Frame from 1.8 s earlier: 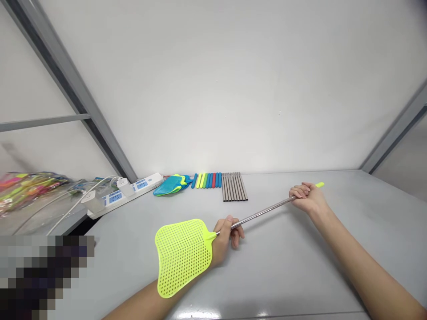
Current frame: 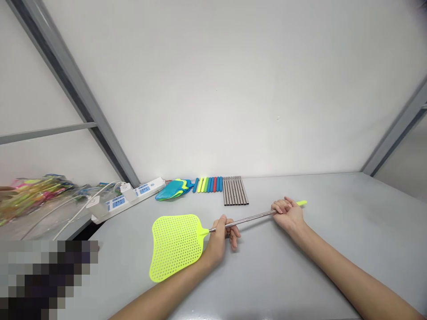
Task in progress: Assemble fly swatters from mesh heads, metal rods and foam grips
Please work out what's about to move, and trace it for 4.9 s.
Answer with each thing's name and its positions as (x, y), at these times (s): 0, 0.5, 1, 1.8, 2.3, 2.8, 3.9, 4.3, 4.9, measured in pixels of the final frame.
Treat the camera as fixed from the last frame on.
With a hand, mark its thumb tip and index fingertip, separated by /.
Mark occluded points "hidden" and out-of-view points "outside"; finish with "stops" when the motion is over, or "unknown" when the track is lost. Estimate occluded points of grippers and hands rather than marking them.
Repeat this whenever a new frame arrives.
left hand: (227, 215)/(239, 236) (226, 212)/(238, 232) (232, 212)/(245, 236) (239, 218)/(253, 242) (240, 217)/(254, 239) (240, 217)/(253, 239) (238, 214)/(248, 229) (242, 217)/(253, 235) (247, 221)/(253, 245)
right hand: (283, 198)/(290, 209) (279, 203)/(285, 213) (280, 204)/(287, 215) (273, 207)/(281, 218) (273, 206)/(280, 216) (271, 205)/(280, 215) (268, 204)/(275, 212) (260, 206)/(267, 210) (257, 212)/(264, 214)

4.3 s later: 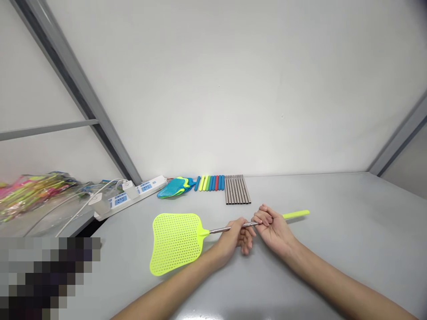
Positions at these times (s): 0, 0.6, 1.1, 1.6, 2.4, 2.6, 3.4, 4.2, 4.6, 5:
neon yellow fly swatter with metal rod: (232, 228) (234, 230) (234, 229) (243, 213) (241, 216) stops
left hand: (244, 217)/(255, 236) (249, 222)/(255, 246) (246, 217)/(256, 243) (223, 207)/(233, 217) (219, 208)/(228, 214) (219, 208)/(228, 216) (227, 219)/(226, 218) (224, 216)/(224, 219) (221, 212)/(224, 218) (220, 208)/(226, 217)
right hand: (263, 206)/(270, 211) (259, 212)/(267, 214) (262, 207)/(266, 210) (269, 203)/(276, 204) (269, 205)/(275, 206) stops

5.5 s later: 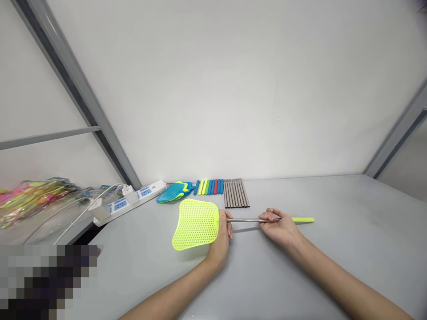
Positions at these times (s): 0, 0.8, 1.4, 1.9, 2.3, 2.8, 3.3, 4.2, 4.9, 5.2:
neon yellow fly swatter with metal rod: (242, 220) (244, 221) (246, 218) (245, 212) (246, 218) (249, 225) (250, 231) (251, 234) (249, 232) (248, 231)
left hand: (225, 211)/(231, 220) (227, 212)/(232, 221) (227, 211)/(232, 218) (222, 211)/(224, 229) (221, 211)/(222, 232) (230, 221)/(227, 244) (233, 224)/(232, 249) (235, 225)/(235, 254) (237, 222)/(237, 249) (238, 222)/(239, 248)
right hand: (269, 212)/(276, 213) (270, 213)/(276, 214) (269, 210)/(276, 210) (264, 199)/(265, 215) (257, 208)/(256, 237) (257, 216)/(257, 254) (253, 222)/(250, 265) (250, 227)/(242, 274) (248, 222)/(238, 259) (247, 222)/(241, 261)

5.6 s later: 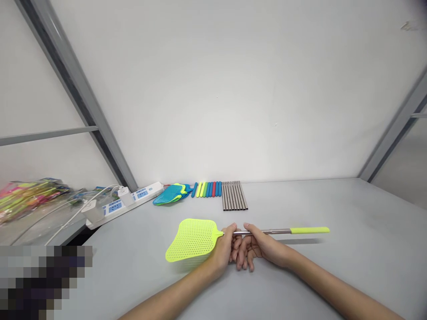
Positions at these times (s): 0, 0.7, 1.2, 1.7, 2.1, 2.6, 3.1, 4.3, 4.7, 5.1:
neon yellow fly swatter with metal rod: (247, 233) (247, 232) (245, 229) (244, 227) (243, 228) (243, 228) (242, 228) (243, 228) (237, 225) (239, 233)
left hand: (236, 222)/(236, 249) (239, 224)/(243, 246) (240, 225)/(244, 243) (241, 222)/(239, 230) (240, 222)/(238, 221) (239, 222)/(236, 221) (237, 220)/(235, 223) (237, 219)/(236, 219) (232, 221)/(239, 234) (238, 227)/(242, 257)
right hand: (247, 220)/(238, 262) (246, 221)/(241, 254) (245, 222)/(253, 242) (245, 220)/(244, 229) (244, 221)/(239, 221) (244, 222)/(237, 220) (243, 222)/(238, 223) (243, 220)/(240, 222) (250, 215)/(251, 226) (252, 222)/(260, 250)

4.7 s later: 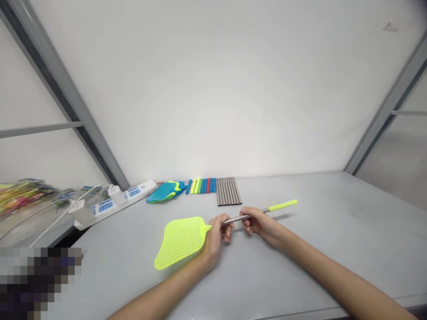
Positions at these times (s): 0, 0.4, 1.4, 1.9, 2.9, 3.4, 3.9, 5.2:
neon yellow fly swatter with metal rod: (230, 220) (232, 228) (233, 236) (236, 222) stops
left hand: (225, 217)/(232, 229) (231, 222)/(235, 251) (237, 229)/(234, 268) (231, 215)/(236, 229) (232, 216)/(239, 216) (232, 214)/(239, 211) stops
right hand: (243, 210)/(244, 220) (244, 217)/(252, 243) (241, 225)/(254, 265) (241, 214)/(243, 233) (241, 215)/(239, 228) (242, 212)/(239, 215) stops

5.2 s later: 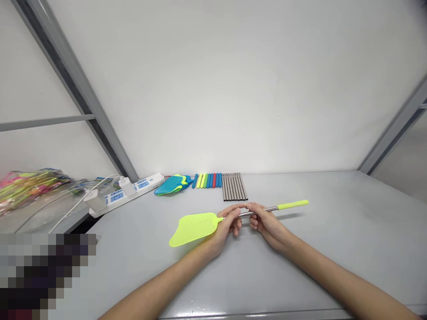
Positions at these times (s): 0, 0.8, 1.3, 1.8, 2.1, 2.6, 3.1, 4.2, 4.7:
neon yellow fly swatter with metal rod: (241, 215) (241, 212) (238, 212) (246, 226) (245, 227) (248, 224) (250, 208) (250, 222) (252, 225)
left hand: (240, 209)/(247, 205) (230, 204)/(247, 211) (214, 201)/(224, 213) (227, 209)/(226, 230) (228, 213)/(229, 236) (230, 211)/(231, 231) (251, 224)/(251, 243) (232, 227)/(229, 239) (233, 228)/(231, 239)
right hand: (251, 205)/(246, 209) (253, 201)/(253, 211) (248, 205)/(246, 220) (248, 221)/(246, 258) (248, 220)/(247, 259) (246, 217)/(242, 250) (252, 205)/(246, 218) (250, 218)/(250, 242) (247, 220)/(247, 249)

